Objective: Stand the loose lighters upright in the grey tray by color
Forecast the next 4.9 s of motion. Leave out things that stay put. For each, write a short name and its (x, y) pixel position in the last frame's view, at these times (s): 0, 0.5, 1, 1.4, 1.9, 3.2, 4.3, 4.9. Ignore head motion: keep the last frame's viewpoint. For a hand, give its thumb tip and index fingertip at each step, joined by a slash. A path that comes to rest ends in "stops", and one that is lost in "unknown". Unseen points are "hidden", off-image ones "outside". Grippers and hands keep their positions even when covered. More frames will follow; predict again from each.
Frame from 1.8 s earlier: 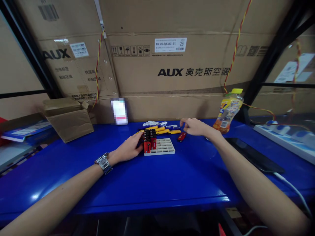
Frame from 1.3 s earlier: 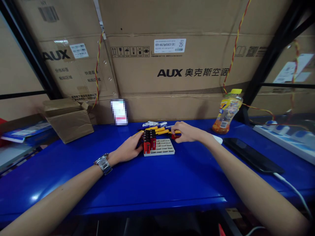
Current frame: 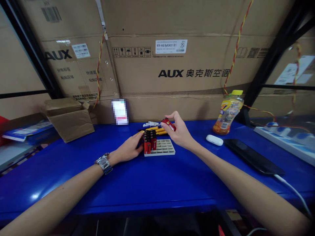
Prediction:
red lighter: (169, 125) (170, 125) (169, 125) (169, 124) (161, 139) (154, 146) stops
yellow lighter: hidden hidden hidden hidden hidden (174, 131) (171, 127) (172, 122)
right hand: (162, 124)/(166, 120) (163, 124)/(165, 120) (163, 124)/(167, 121) (164, 124)/(163, 118) (160, 135)/(164, 134) (173, 132)/(170, 128) (169, 130)/(166, 123) (169, 124)/(165, 117)

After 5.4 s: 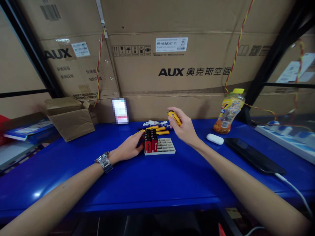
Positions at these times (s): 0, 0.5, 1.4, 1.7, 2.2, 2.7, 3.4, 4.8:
yellow lighter: (175, 118) (176, 117) (173, 122) (173, 123) (165, 124) (159, 134) stops
yellow lighter: (164, 132) (164, 132) (164, 132) (164, 132) (164, 132) (165, 133) (167, 133) (174, 119)
right hand: (170, 118)/(168, 110) (170, 117)/(168, 109) (167, 121)/(169, 118) (167, 122)/(168, 118) (162, 125)/(161, 124) (157, 133)/(154, 130) (167, 135)/(167, 136) (169, 121)/(168, 112)

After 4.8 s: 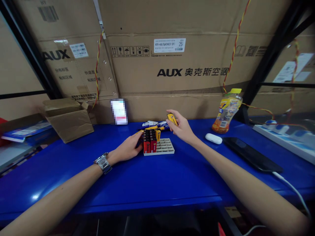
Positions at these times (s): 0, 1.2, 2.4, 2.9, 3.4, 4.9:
yellow lighter: (172, 119) (172, 123) (159, 134) (158, 136) stops
right hand: (168, 121)/(166, 112) (165, 122)/(168, 119) (159, 134)/(158, 130) (160, 133)/(158, 131) (158, 134)/(156, 131) (161, 134)/(164, 135)

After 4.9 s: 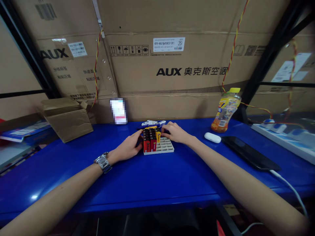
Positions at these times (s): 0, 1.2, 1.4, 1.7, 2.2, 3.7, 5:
yellow lighter: (164, 130) (165, 121) (165, 121) (165, 123) (169, 124) (167, 130) (159, 137)
left hand: (143, 143)/(147, 132) (143, 143)/(148, 133) (143, 143)/(149, 133) (143, 143)/(149, 134) (143, 144)/(149, 135) (148, 155)/(146, 128) (136, 133)/(140, 128)
right hand: (161, 134)/(163, 134) (164, 121)/(159, 115) (165, 121)/(159, 115) (166, 123)/(160, 118) (164, 123)/(162, 121) (163, 124)/(164, 121) (162, 125)/(158, 125)

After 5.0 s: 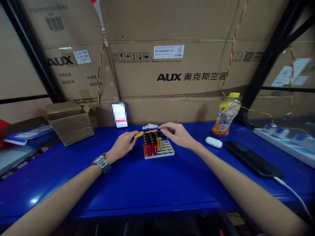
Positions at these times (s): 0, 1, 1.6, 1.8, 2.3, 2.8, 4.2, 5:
yellow lighter: (139, 135) (170, 126) (172, 127) (172, 127) (171, 127) (171, 128) (160, 144) (156, 143)
left hand: (136, 138)/(140, 132) (143, 138)/(143, 131) stops
right hand: (162, 130)/(159, 130) (166, 129)/(161, 120) (166, 127)/(166, 123) (166, 127)/(167, 123) (166, 127)/(165, 124) (166, 127)/(165, 123) (160, 139)/(162, 136) (155, 132)/(152, 130)

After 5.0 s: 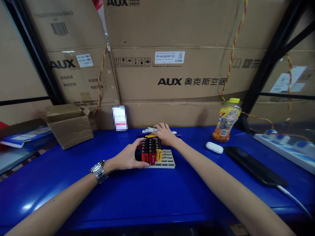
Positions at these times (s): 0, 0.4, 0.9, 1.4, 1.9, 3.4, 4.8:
yellow lighter: (151, 136) (164, 127) (171, 131) (170, 134) (174, 135) (157, 151) (157, 151)
blue lighter: hidden hidden (165, 139) (165, 139) (165, 139) (167, 139) (175, 132)
grey slotted tray: (158, 159) (158, 160) (155, 153) stops
left hand: (148, 166)/(149, 139) (148, 166)/(148, 140) (147, 157)/(143, 134) (147, 157)/(145, 134) (147, 157)/(145, 135) (148, 161)/(144, 133) (148, 161)/(145, 133)
right hand: (155, 136)/(152, 133) (164, 130)/(167, 126) (166, 135)/(170, 131) (169, 125)/(168, 134) (174, 124)/(172, 136) (168, 141)/(168, 138) (172, 134)/(171, 134)

